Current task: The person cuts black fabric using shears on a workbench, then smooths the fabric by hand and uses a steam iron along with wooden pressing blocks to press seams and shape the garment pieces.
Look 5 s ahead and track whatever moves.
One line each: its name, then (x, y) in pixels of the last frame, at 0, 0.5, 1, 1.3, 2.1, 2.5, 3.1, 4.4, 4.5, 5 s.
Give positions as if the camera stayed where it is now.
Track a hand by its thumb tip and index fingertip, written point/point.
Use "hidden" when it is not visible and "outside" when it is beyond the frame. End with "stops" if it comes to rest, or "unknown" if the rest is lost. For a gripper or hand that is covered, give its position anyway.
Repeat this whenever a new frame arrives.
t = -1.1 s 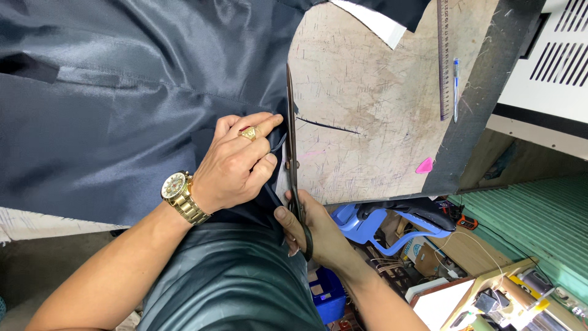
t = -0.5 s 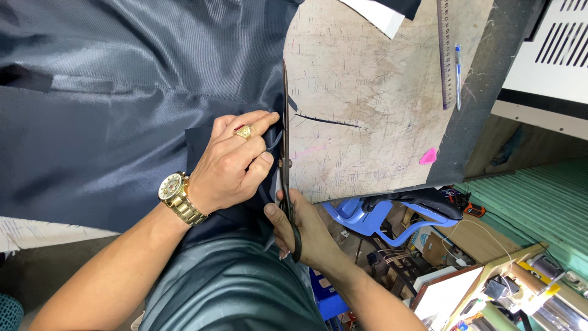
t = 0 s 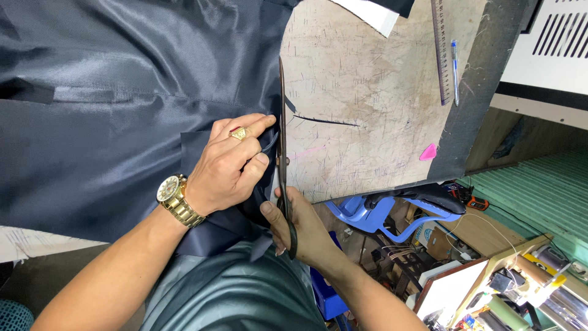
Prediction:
large metal tailor's shears: (283, 162) (313, 169) (291, 137) (380, 214) (288, 216) (289, 217) (330, 212) (479, 102) (485, 92) (482, 72)
black satin-lined jacket: (152, 109) (138, 107) (139, 106) (130, 106) (120, 98) (121, 99) (124, 101) (173, 127) (173, 123) (192, 114)
left hand: (266, 152)/(252, 166) (268, 152)/(258, 156) (222, 145)/(231, 135) (242, 151)/(256, 142) (220, 143)/(238, 122) (221, 144)/(240, 123) (249, 154)/(258, 117) (369, 199)/(365, 146) (374, 200)/(381, 172) (335, 196)/(343, 188)
right hand: (263, 204)/(266, 201) (284, 212)/(293, 200) (303, 162)/(318, 134) (358, 242)/(358, 228) (312, 255)/(282, 249) (313, 255)/(281, 247) (329, 241)/(315, 243) (454, 130)/(459, 131) (460, 120)/(466, 120) (459, 114)/(476, 94)

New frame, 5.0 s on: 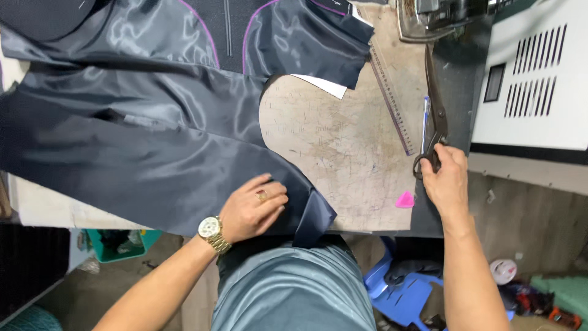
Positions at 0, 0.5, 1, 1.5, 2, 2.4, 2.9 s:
black satin-lined jacket: (179, 124) (185, 106) (188, 105) (181, 98) (184, 94) (191, 89) (186, 89)
left hand: (283, 207)/(288, 199) (180, 144)/(177, 119) (171, 141)/(170, 117) (193, 113)/(202, 101) (267, 78)/(284, 55) (277, 36)/(294, 27) (229, 123)/(236, 108)
right hand: (424, 162)/(438, 145) (315, 190)/(326, 182) (357, 221)/(377, 226) (295, 181)/(316, 174) (279, 185)/(297, 177) (281, 183)/(297, 176) (271, 85)/(281, 69)

